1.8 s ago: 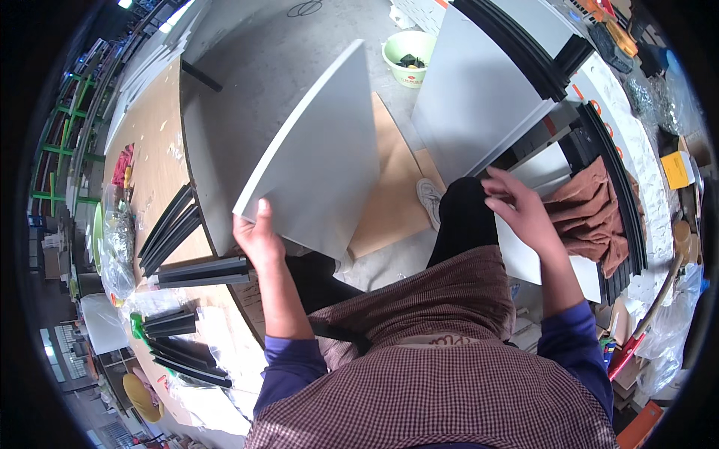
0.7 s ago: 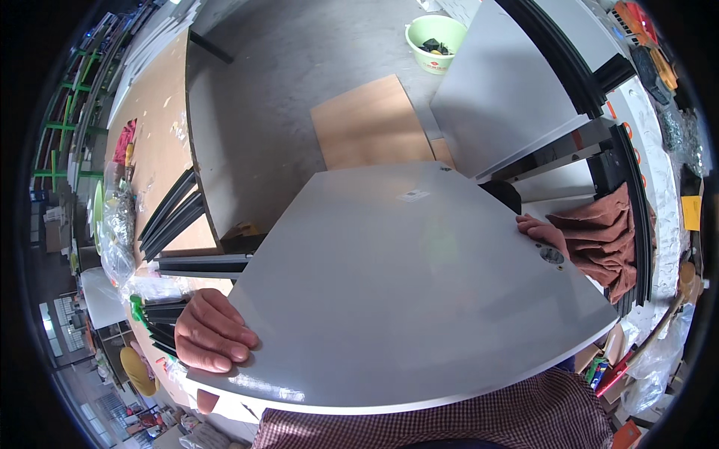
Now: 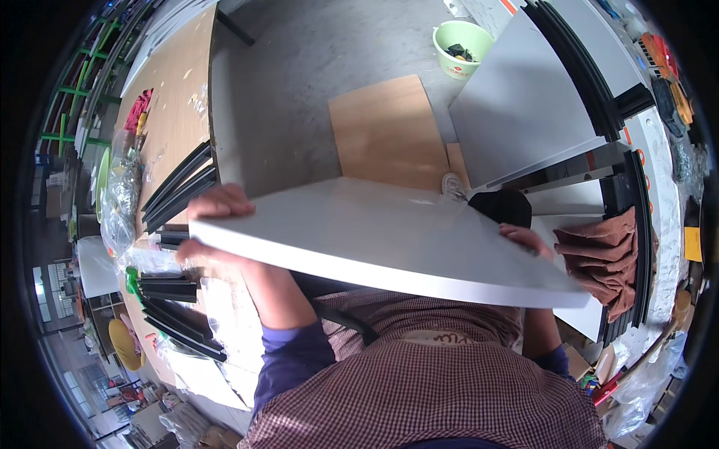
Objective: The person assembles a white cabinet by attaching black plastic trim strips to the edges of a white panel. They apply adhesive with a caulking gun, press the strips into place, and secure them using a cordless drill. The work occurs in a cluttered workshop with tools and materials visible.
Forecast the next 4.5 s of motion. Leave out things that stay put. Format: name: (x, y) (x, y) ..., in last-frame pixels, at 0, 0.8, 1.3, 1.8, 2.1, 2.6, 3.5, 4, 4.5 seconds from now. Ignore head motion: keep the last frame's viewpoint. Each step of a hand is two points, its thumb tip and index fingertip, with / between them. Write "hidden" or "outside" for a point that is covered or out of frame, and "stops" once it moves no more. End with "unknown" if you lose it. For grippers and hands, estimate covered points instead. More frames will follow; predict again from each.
white cabinet panel: (388, 238) (385, 171) (395, 169) (391, 162) (377, 158) (374, 150) (296, 140) (255, 168) (307, 152)
left hand: (176, 269)/(225, 208) (312, 54)/(346, 68) (384, 138)/(400, 141) (411, 272)/(412, 247) (407, 251)/(398, 242) (388, 218)/(382, 214) (107, 241)/(120, 216) (62, 188)/(75, 167) (77, 81)/(109, 57)
right hand: (514, 254)/(507, 233) (416, 263)/(416, 229) (419, 255)/(422, 225) (414, 245)/(416, 218) (442, 276)/(436, 260) (537, 338)/(540, 340) (475, 189)/(466, 183) (447, 261)/(421, 253) (424, 308)/(414, 292)

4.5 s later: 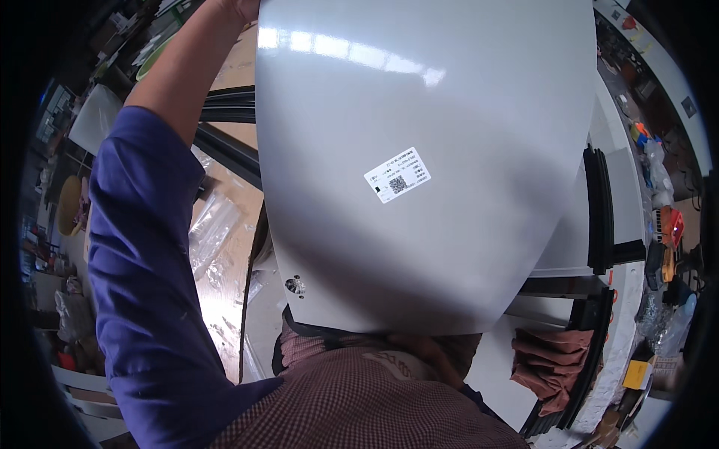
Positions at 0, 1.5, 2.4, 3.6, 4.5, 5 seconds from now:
white cabinet panel: (416, 152) (375, 141) (392, 150) (357, 111) (435, 187) (438, 197)
left hand: outside (178, 260)/(210, 225) (186, 265)/(221, 232) (135, 206)/(167, 165) (381, 190)/(380, 183) (387, 216)/(383, 203)
right hand: (390, 337)/(386, 321) (596, 177)/(583, 170) (615, 170)/(595, 161) (488, 206)/(480, 206) (592, 402)/(536, 421) (606, 443)/outside

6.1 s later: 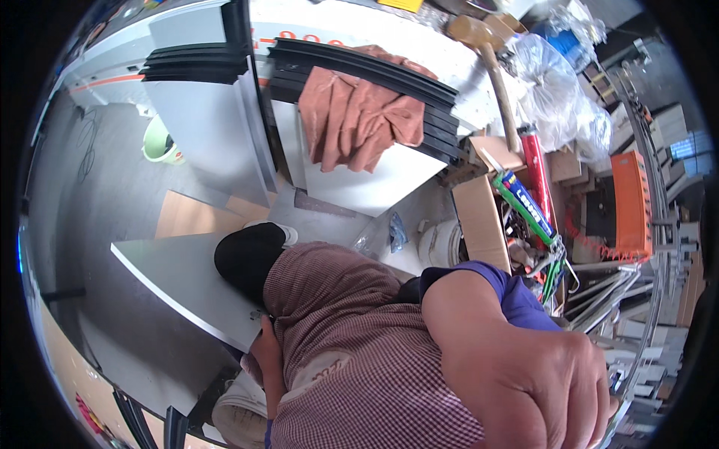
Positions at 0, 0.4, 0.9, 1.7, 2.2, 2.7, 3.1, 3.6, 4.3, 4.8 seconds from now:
white cabinet panel: (191, 281) (190, 270) (194, 261) (197, 250) stops
green caulking gun with blue cartridge: (530, 213) (530, 213) (522, 205) (415, 174) (155, 210) (193, 215) (192, 217) (189, 219) stops
left hand: (266, 317)/(263, 319) (270, 321)/(260, 324) (269, 318)/(254, 314) (247, 319)/(240, 292) (91, 228)/(112, 203) (132, 221)/(155, 200) (139, 223)/(159, 204) (139, 226)/(157, 208) (141, 229)/(160, 209) (139, 234)/(159, 211)
right hand: (619, 418)/outside (572, 431)/(514, 444) (520, 214)/(531, 193) (453, 212)/(436, 175) (334, 302)/(286, 302) (311, 307)/(267, 276) (300, 292)/(263, 274) (292, 288)/(266, 278) (272, 284)/(276, 281) (278, 276)/(291, 277)

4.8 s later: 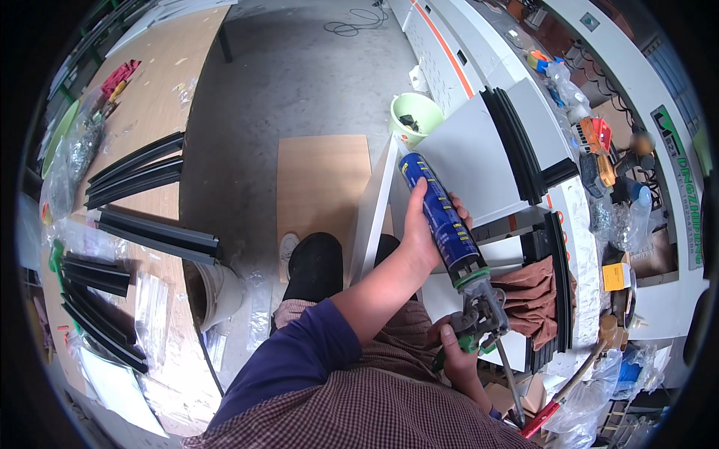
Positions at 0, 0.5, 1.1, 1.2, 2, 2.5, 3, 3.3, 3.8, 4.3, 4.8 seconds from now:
green caulking gun with blue cartridge: (452, 237) (450, 237) (450, 240) (451, 245) (461, 298) (458, 301) (467, 313) (474, 326) (476, 345) (472, 342) (475, 350)
left hand: (419, 177)/(449, 197) (417, 178)/(448, 198) (415, 181)/(447, 201) (417, 185)/(449, 205) (425, 238)/(458, 255) (421, 243)/(455, 259) (428, 257)/(462, 271) (442, 275)/(476, 289) (446, 301)/(478, 312) (439, 301)/(475, 311) (437, 305)/(479, 314)
right hand: (444, 326)/(439, 332) (441, 330)/(438, 331) (440, 333)/(436, 331) (440, 341)/(436, 332) (453, 386)/(448, 370) (454, 389)/(452, 373) (466, 402)/(462, 382) (476, 415)/(473, 393) (482, 426)/(477, 408) (486, 425)/(477, 408) (498, 434)/(483, 421)

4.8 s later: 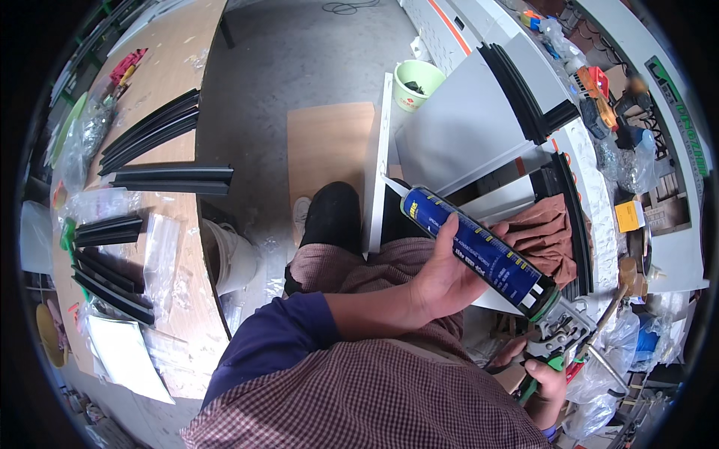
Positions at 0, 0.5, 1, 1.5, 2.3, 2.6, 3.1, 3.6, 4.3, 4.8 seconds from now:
green caulking gun with blue cartridge: (497, 264) (503, 297) (499, 316) (496, 316) (488, 332) (485, 338) (633, 298) (599, 268) (612, 276) (584, 255)
left hand: (452, 213)/(496, 226) (482, 249)/(522, 265) (486, 277)/(519, 295) (480, 280)/(517, 297) (456, 261)/(514, 282) (458, 256)/(517, 281) (592, 164)/(628, 207) (557, 251)/(555, 241) (567, 169)/(570, 177) (574, 177)/(572, 174)
right hand: (531, 366)/(512, 356) (566, 390)/(547, 373) (569, 399)/(550, 385) (571, 397)/(553, 385) (595, 404)/(580, 383) (612, 402)/(589, 378) (564, 368)/(545, 324) (559, 324)/(549, 311) (571, 335)/(554, 291) (546, 337)/(556, 341)

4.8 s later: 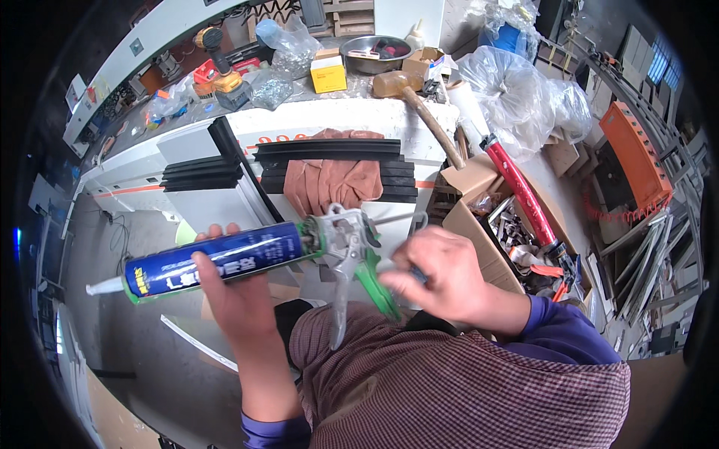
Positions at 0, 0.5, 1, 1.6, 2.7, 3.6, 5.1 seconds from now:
green caulking gun with blue cartridge: (270, 247) (451, 135) (509, 185) (495, 281) stops
long black plastic trim strip: (328, 148) (328, 148) (328, 148) (329, 145) (202, 153) (218, 308) (212, 381)
left hand: (194, 257)/(207, 232) (238, 267)/(233, 233) (115, 397)/(110, 376) (234, 419)/(240, 416) (214, 436)/(218, 413) (244, 414)/(199, 396) (231, 400)/(242, 395)
right hand: (383, 274)/(395, 258) (485, 174)/(485, 142) (521, 214)/(527, 198) (374, 177)/(374, 164) (257, 214)/(242, 196) (192, 298)/(169, 312) (271, 341)/(258, 336)

